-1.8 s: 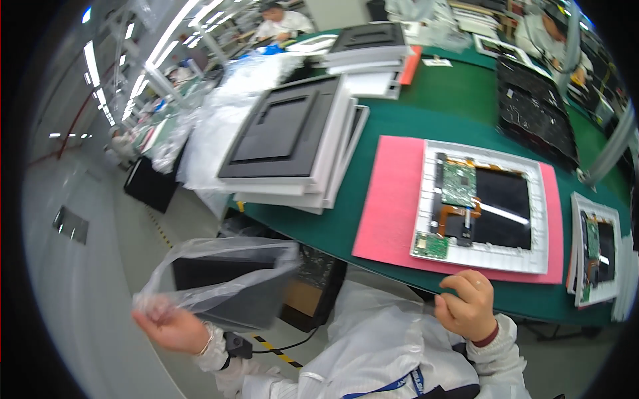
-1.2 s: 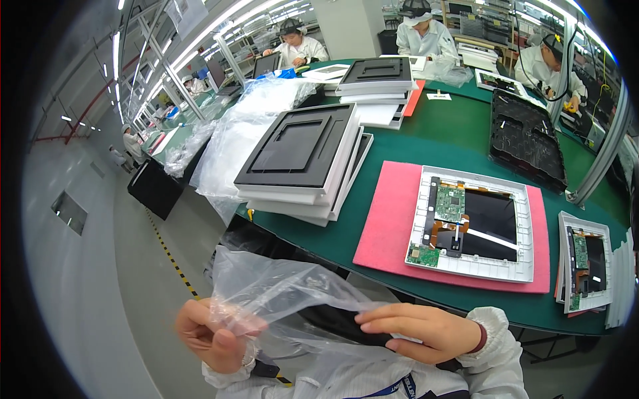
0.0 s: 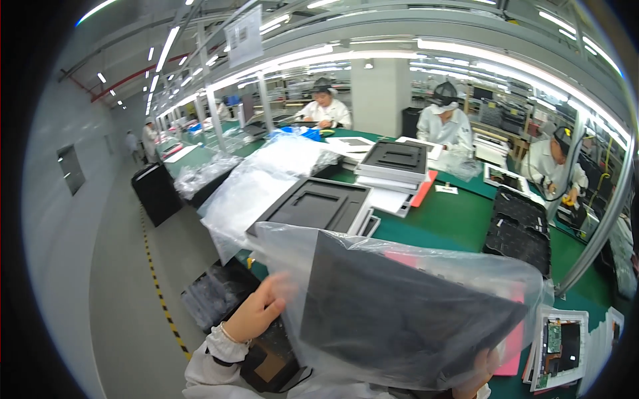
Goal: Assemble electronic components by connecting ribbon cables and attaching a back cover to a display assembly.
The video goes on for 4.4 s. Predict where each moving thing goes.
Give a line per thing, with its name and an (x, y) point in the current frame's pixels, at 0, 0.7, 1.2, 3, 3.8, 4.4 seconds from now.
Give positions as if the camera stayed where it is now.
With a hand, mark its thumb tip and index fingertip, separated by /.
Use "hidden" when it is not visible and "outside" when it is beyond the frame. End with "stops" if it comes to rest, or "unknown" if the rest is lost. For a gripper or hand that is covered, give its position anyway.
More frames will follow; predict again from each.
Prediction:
black plastic back cover: (399, 314) (447, 271) (450, 261) (489, 294) (490, 288) (491, 303)
clear plastic bag: (389, 304) (429, 256) (416, 239) (246, 197) (250, 202) (253, 197)
left hand: (284, 301)/(288, 274) (322, 218)/(310, 232) (317, 207)/(317, 210) (232, 220)/(233, 214) (225, 225)/(209, 225) (259, 214)/(250, 195)
right hand: (477, 347)/(469, 333) (509, 330)/(500, 319) (518, 323)/(503, 307) (538, 348)/(536, 331) (534, 350)/(530, 328) (539, 341)/(538, 336)

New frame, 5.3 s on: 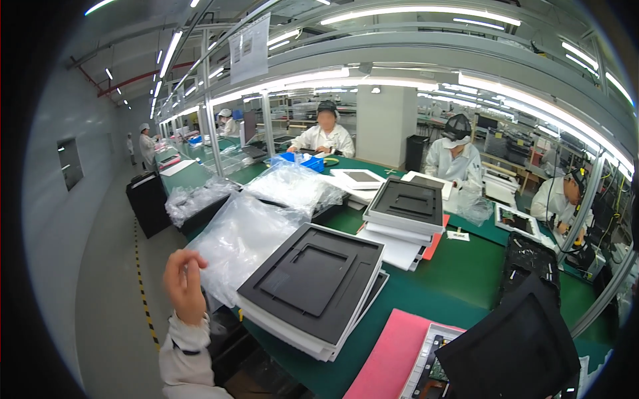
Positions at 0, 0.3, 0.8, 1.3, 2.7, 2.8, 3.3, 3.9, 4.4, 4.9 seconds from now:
black plastic back cover: (514, 351) (516, 359) (535, 386) (514, 393) outside outside (489, 397) (483, 388) (475, 372) (472, 373)
left hand: (198, 265)/(200, 260) outside unknown

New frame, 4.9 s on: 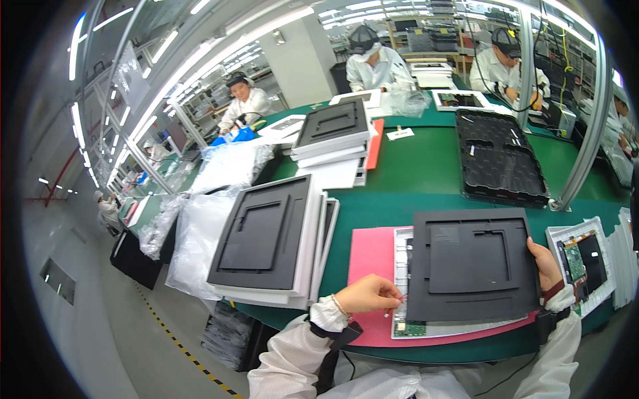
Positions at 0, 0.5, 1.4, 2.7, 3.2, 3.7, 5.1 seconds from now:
left hand: (398, 305)/(401, 302) (401, 301)/(404, 301) (398, 308)/(405, 297) (399, 301)/(406, 294) (396, 299)/(404, 290) (394, 299)/(404, 289) (390, 293)/(397, 281)
right hand: (530, 237)/(517, 243) (527, 234)/(516, 243) (524, 237)/(529, 243) (416, 323)/(408, 316) (411, 322)/(413, 318) (408, 317)/(407, 312) (410, 326)/(408, 318)

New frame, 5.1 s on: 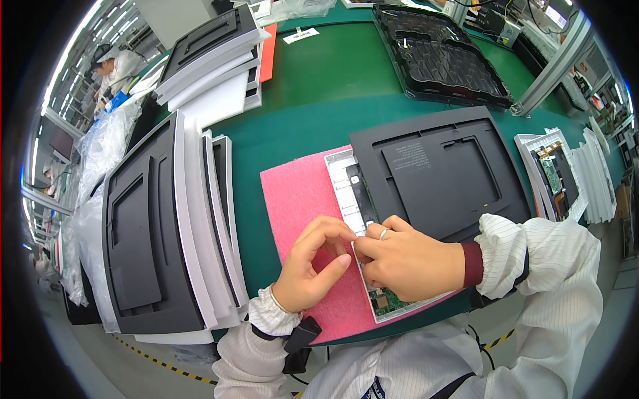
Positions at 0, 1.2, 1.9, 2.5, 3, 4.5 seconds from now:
left hand: (348, 259)/(352, 239) (347, 249)/(344, 225) (350, 253)/(346, 227) (352, 259)/(346, 225) (354, 254)/(355, 232) (357, 258)/(351, 242)

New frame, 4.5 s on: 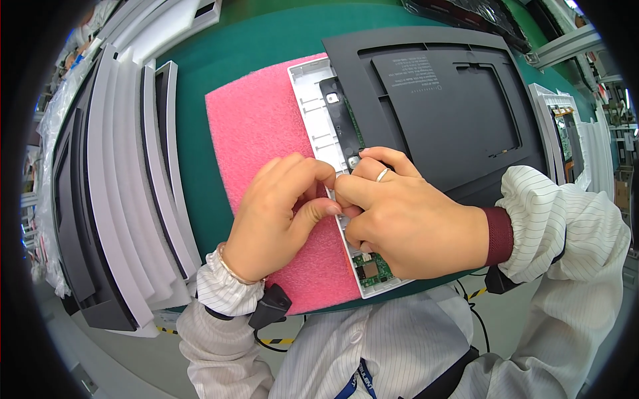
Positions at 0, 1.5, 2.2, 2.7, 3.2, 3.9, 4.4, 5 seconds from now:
black plastic back cover: (444, 112) (444, 112) (432, 121) (425, 116) (430, 116) (416, 122) (401, 133) (398, 136)
left hand: (336, 208)/(326, 186) (334, 208)/(327, 187) (320, 191)/(321, 166) (333, 193)/(312, 127) (377, 179)/(357, 118) (356, 196)/(316, 118) (342, 214)/(306, 152) (335, 214)/(309, 160)
right hand: (373, 239)/(372, 242) (384, 255)/(373, 241) (545, 135)/(543, 119) (533, 135)/(529, 108) (540, 139)/(533, 110) (537, 165)/(531, 127) (513, 174)/(514, 139) (501, 172)/(508, 138)

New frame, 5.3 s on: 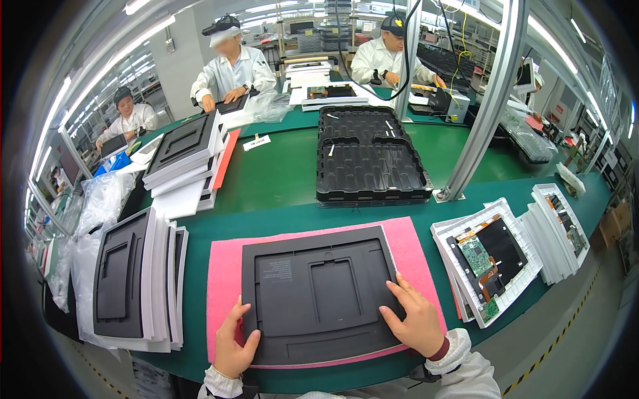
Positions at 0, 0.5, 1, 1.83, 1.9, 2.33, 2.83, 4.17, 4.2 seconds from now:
left hand: (257, 334)/(247, 307) (260, 335)/(250, 306) (261, 334)/(252, 306) (239, 319)/(240, 299) (239, 319)/(240, 300) (234, 325)/(237, 302) (225, 328)/(237, 311) (209, 327)/(224, 318) (209, 327)/(224, 318)
right hand: (384, 309)/(391, 284) (392, 303)/(399, 280) (391, 306)/(394, 287) (383, 254)/(382, 230) (384, 253)/(381, 229) (386, 256)/(378, 233) (390, 256)/(378, 235) (383, 259)/(374, 232) (383, 259)/(374, 231)

